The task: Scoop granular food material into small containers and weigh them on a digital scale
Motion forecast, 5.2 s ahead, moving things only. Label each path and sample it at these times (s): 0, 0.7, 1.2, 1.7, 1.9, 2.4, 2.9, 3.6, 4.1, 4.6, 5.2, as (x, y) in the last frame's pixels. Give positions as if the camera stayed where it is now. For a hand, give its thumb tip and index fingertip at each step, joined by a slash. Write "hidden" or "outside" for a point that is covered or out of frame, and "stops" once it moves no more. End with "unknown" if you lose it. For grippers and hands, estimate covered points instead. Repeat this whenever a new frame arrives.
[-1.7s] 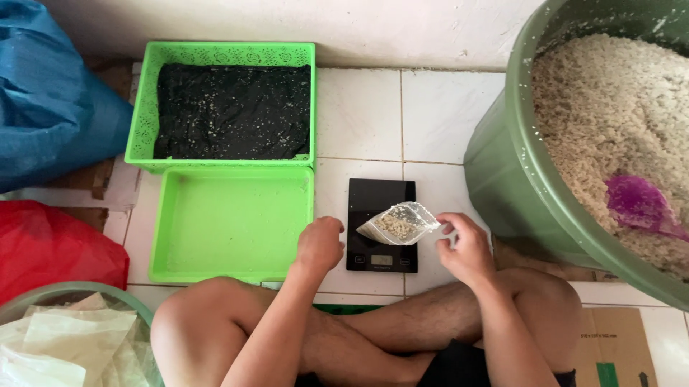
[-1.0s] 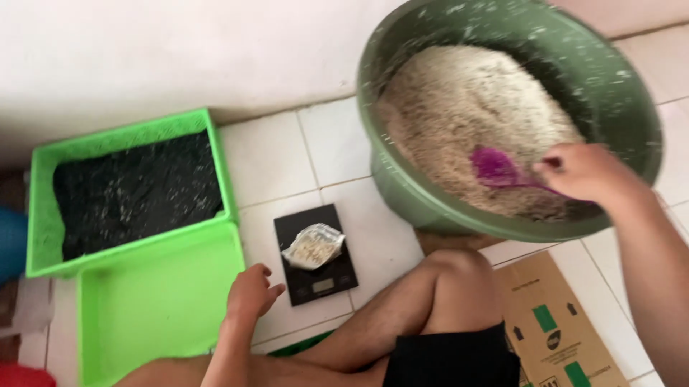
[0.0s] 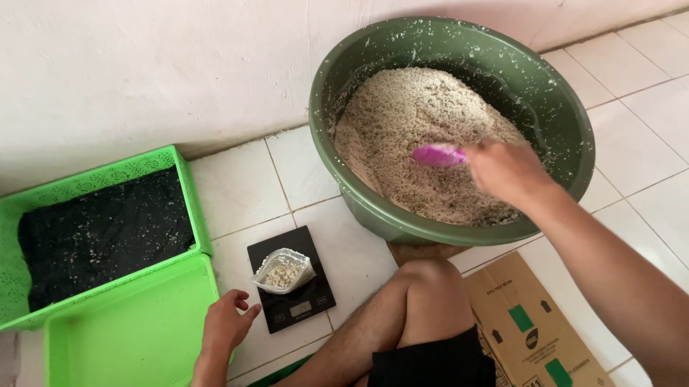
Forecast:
purple plastic scoop: (445, 156) (454, 177) (455, 173) (369, 194) (312, 226) (279, 247) (265, 260) (373, 125) (439, 102) (433, 133) (400, 142)
left hand: (254, 309)/(245, 301) (250, 310)/(239, 300) (250, 307)/(241, 292) (260, 308)/(254, 278) (261, 309)/(254, 278) (264, 309)/(254, 276) (261, 311)/(252, 277) (266, 338)/(260, 318) (267, 342)/(256, 325) (267, 339)/(257, 323) (266, 338)/(256, 319)
right hand: (478, 154)/(480, 158) (482, 180)/(480, 183) (488, 180)/(488, 187) (414, 208)/(405, 198) (356, 236)/(349, 223) (315, 244)/(303, 238) (310, 250)/(289, 249) (420, 149)/(421, 136) (472, 111)/(473, 106) (460, 142)/(461, 146) (444, 159)/(438, 152)

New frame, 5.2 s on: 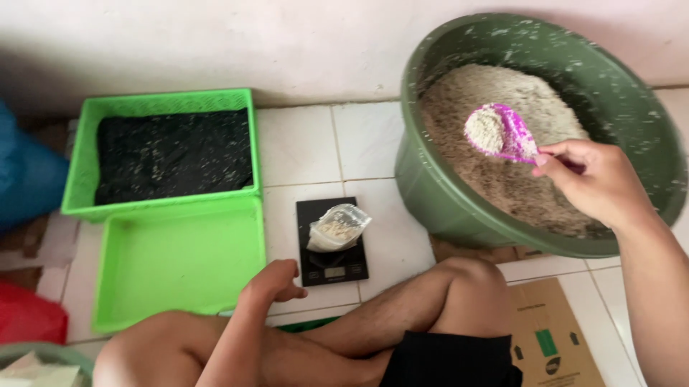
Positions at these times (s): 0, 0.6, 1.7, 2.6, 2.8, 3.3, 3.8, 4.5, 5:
purple plastic scoop: (507, 135) (362, 197) (395, 167) (519, 155) (507, 167) (530, 144) (436, 162) (355, 208) (369, 194)
left hand: (300, 296)/(292, 276) (308, 303)/(296, 238) (300, 301)/(289, 243) (302, 295)/(291, 245) (302, 294)/(291, 244) (300, 295)/(289, 243) (303, 294)/(296, 236) stops
right hand: (547, 164)/(540, 156) (398, 213)/(390, 204) (427, 190)/(425, 181) (545, 179)/(538, 178) (531, 179)/(533, 182) (559, 169)/(553, 176) (476, 191)/(469, 188) (391, 216)/(383, 208) (409, 206)/(403, 201)

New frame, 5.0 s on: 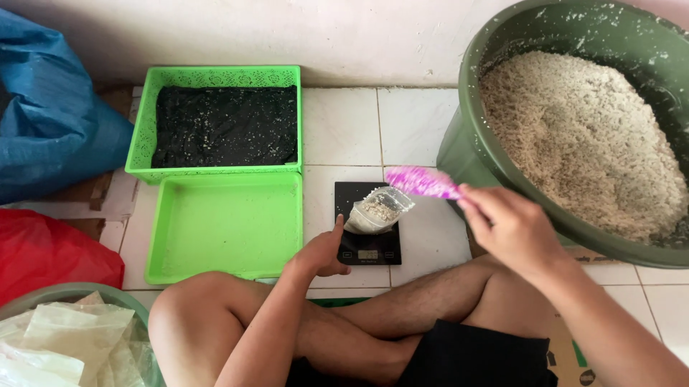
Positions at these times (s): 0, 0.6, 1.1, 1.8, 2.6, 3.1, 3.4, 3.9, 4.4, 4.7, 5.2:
purple plastic scoop: (424, 183) (652, 111) (595, 151) (606, 120) (412, 184) (405, 195) (526, 120) (680, 167) (621, 158) (631, 156) (535, 148)
left hand: (347, 275)/(336, 217) (340, 274)/(332, 216) (340, 275)/(331, 216) (338, 274)/(337, 213) (344, 279)/(339, 215) (343, 279)/(337, 215) (338, 277)/(329, 217) (334, 283)/(330, 231) (332, 282)/(329, 229) (334, 279)/(328, 224) (341, 278)/(341, 216)
right hand: (466, 200)/(460, 194) (677, 145)/(678, 144) (621, 167)/(619, 170) (638, 158)/(632, 156) (447, 201)/(442, 192) (446, 203)/(437, 197) (565, 147)/(567, 142) outside (644, 178)/(638, 181) (660, 181)/(656, 183) (580, 181)/(568, 183)

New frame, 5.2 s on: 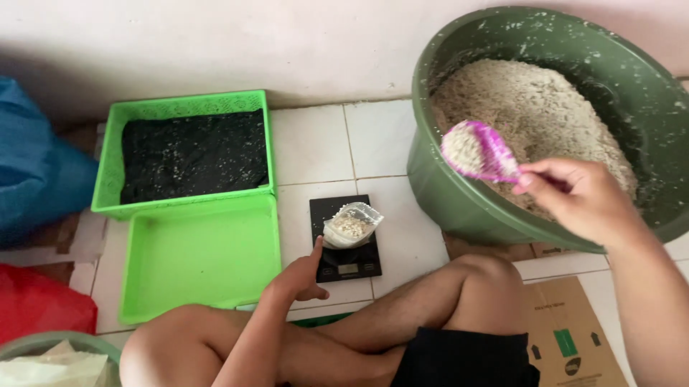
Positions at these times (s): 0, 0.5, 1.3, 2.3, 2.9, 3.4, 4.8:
purple plastic scoop: (484, 154) (382, 197) (536, 130) (520, 175) stops
left hand: (323, 298)/(317, 235) (326, 300)/(316, 237) (318, 274)/(305, 231) (317, 233)/(305, 196) (313, 232)/(302, 204) (315, 233)/(308, 205) (327, 240)/(312, 203)
right hand: (528, 181)/(519, 183) (414, 212)/(408, 204) (563, 162)/(581, 145) (372, 227)/(371, 217) (367, 224)/(368, 221) (369, 222)/(368, 222) (368, 229)/(368, 229)

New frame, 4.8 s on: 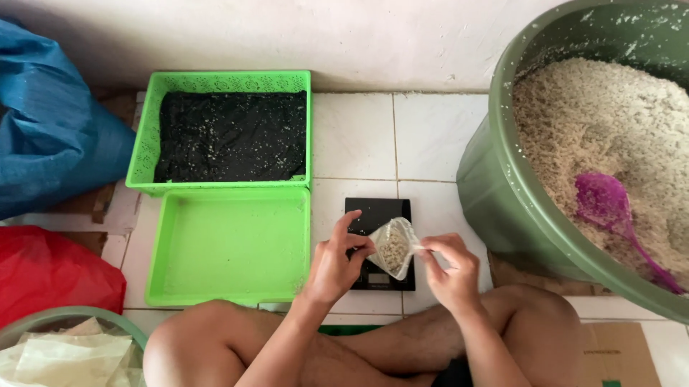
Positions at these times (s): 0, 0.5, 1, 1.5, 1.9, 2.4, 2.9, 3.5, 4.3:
purple plastic scoop: (607, 206) (607, 206) (607, 206) (604, 191) outside (661, 189) (672, 188) (550, 184) (410, 231)
left hand: (370, 253)/(359, 211) (369, 251)/(363, 212) (363, 253)/(364, 218) (342, 219)/(326, 210) (332, 238)/(312, 228) (343, 240)/(326, 228) (341, 237)/(331, 225) (365, 249)/(366, 226) (360, 243)/(344, 207)
right hand: (417, 247)/(418, 248) (417, 245)/(419, 241) (661, 198)/(669, 202) (646, 213)/(641, 227) outside outside/(674, 225) outside (593, 227)/(581, 213) (447, 249)/(434, 237)

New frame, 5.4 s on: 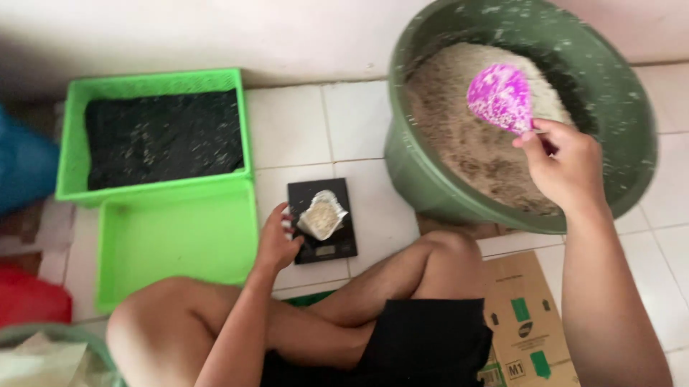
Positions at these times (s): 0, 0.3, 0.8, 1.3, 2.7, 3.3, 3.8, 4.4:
purple plastic scoop: (503, 102) (538, 140) (492, 156) (515, 149) (335, 196) (324, 204) (338, 198) (509, 114)
left hand: (299, 240)/(287, 205) (312, 251)/(284, 210) (316, 246)/(284, 212) (317, 247)/(285, 212) (320, 241)/(288, 205) (319, 239)/(286, 205) (321, 240)/(290, 205) (312, 253)/(291, 208)
right hand: (529, 138)/(535, 122) (572, 165)/(559, 153) (507, 164)/(506, 167) (536, 167)/(530, 163) (368, 208)/(356, 196) (367, 207)/(345, 200) (378, 208)/(361, 196) (537, 146)/(540, 133)

